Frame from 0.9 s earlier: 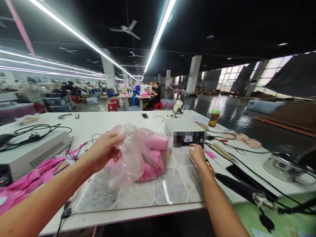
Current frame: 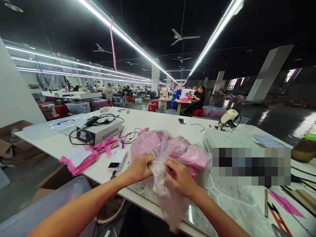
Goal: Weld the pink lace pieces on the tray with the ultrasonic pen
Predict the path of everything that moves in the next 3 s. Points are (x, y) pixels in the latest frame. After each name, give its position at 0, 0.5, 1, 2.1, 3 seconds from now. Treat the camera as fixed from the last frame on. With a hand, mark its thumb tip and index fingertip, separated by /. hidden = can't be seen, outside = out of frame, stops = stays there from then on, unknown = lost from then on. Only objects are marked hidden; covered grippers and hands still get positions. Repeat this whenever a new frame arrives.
clear plastic bag of pink lace pieces: (165, 160) (161, 163) (159, 165) (163, 162) (160, 166)
left hand: (154, 168)/(152, 169) (158, 168)/(159, 165) (166, 165)/(165, 162) unknown
right hand: (168, 171)/(165, 171) (168, 161)/(168, 160) (173, 150)/(172, 149) (169, 158)/(177, 165) (206, 183)/(221, 166)

